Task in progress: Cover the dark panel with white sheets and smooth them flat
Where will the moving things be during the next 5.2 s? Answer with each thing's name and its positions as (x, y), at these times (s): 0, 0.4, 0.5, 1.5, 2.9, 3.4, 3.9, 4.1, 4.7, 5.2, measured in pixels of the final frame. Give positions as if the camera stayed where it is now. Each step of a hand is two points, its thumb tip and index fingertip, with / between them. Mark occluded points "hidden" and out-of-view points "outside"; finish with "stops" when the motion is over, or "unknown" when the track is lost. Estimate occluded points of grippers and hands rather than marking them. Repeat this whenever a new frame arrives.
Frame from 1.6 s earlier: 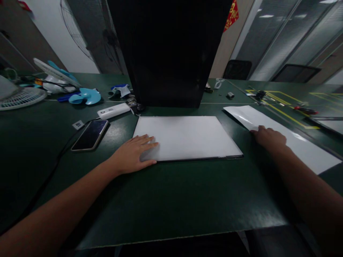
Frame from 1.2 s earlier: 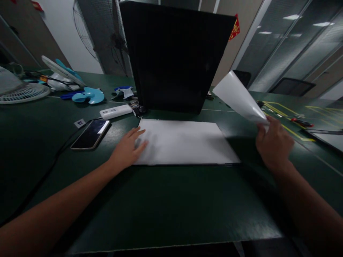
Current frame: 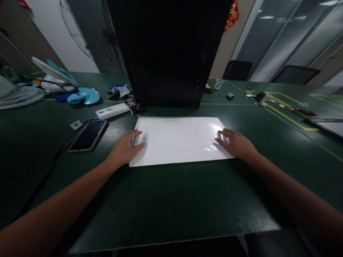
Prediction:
dark flat display panel: (182, 141) (182, 141) (182, 141) (184, 139) (201, 144) (246, 164) (253, 159) (253, 156) (226, 160) (176, 145)
glossy white sheet: (181, 140) (180, 139) (180, 139) (184, 138) (201, 141) (249, 159) (263, 152) (273, 150) (281, 142) (285, 137)
left hand: (144, 143)/(142, 133) (142, 141)/(142, 134) (144, 142)/(142, 134) (143, 144)/(141, 134) (189, 172)/(193, 172) (215, 147)/(218, 143) (240, 138)/(229, 136) (239, 131)/(235, 133) (194, 147)/(194, 142) (171, 166)/(170, 165)
right hand: (217, 140)/(218, 133) (217, 137)/(219, 128) (218, 135)/(221, 127) (231, 133)/(235, 120) (257, 146)/(256, 138) (308, 214)/(318, 193) (262, 166)/(261, 146) (250, 157)/(244, 143) unknown

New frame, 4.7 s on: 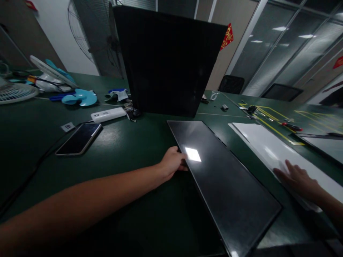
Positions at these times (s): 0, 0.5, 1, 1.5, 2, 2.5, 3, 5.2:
dark flat display panel: (220, 171) (171, 153) (180, 152) stops
glossy white sheet: (271, 155) (275, 151) (192, 150) (180, 149) (182, 150) (182, 150) hidden hidden
matte white sheet: hidden hidden (280, 159) (280, 159) (260, 142) (243, 129) (180, 151) (180, 151)
left hand: (189, 157)/(189, 152) (165, 176)/(164, 175) (143, 153)/(148, 149) (139, 166)/(144, 149) (134, 179)/(145, 151) (133, 177)/(143, 147) (132, 178)/(135, 134) (131, 178)/(137, 150)

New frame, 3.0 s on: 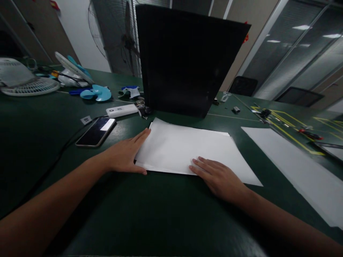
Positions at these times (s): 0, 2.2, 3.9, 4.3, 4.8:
matte white sheet: (295, 168) hidden (192, 151) stops
matte white sheet: hidden hidden hidden (295, 160) (221, 147)
left hand: (145, 172)/(149, 130) (144, 172)/(149, 146) (143, 171)/(151, 149) (143, 170)/(151, 149) (142, 171)/(149, 136)

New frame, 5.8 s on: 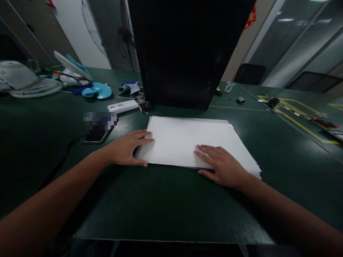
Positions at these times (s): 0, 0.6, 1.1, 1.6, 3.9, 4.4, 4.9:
dark flat display panel: (195, 144) (195, 144) (195, 144) (199, 140) hidden (265, 174) (267, 165)
matte white sheet: (194, 143) (196, 143) (198, 143) (201, 139) hidden (306, 170) (321, 170)
right hand: (200, 171)/(194, 153) (211, 168)/(201, 154) (231, 139)/(235, 135) (248, 133)/(245, 125) unknown

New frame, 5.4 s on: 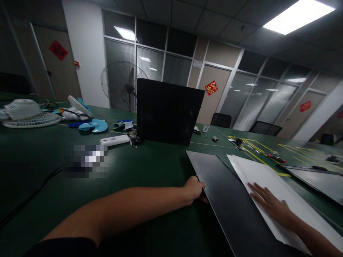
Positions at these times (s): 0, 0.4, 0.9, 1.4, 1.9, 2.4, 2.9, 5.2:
dark flat display panel: (228, 196) (188, 200) (167, 191) (177, 182) stops
matte white sheet: hidden hidden hidden hidden (250, 189) (250, 189) (250, 189) (264, 188)
matte white sheet: (281, 198) (269, 194) (260, 191) (261, 189) (207, 168) (166, 176) (169, 180) (174, 181)
left hand: (207, 187)/(209, 184) (160, 192)/(164, 192) (160, 222)/(161, 217) (138, 230)/(154, 199) (143, 194)/(149, 168) (126, 173)/(132, 167) (122, 190)/(132, 169) (129, 192)/(136, 171)
right hand: (254, 195)/(249, 185) (255, 196)/(247, 186) (253, 192)/(244, 184) (259, 185)/(253, 181) (217, 190)/(203, 183) (189, 202)/(177, 199) (196, 214)/(185, 207) (246, 182)/(249, 189)

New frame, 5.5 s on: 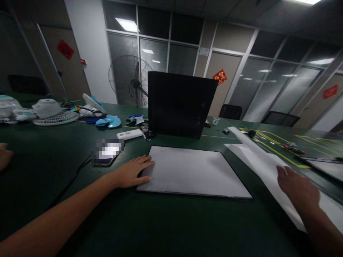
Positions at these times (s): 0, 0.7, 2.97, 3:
matte white sheet: (258, 175) (193, 168) (195, 170) (195, 170)

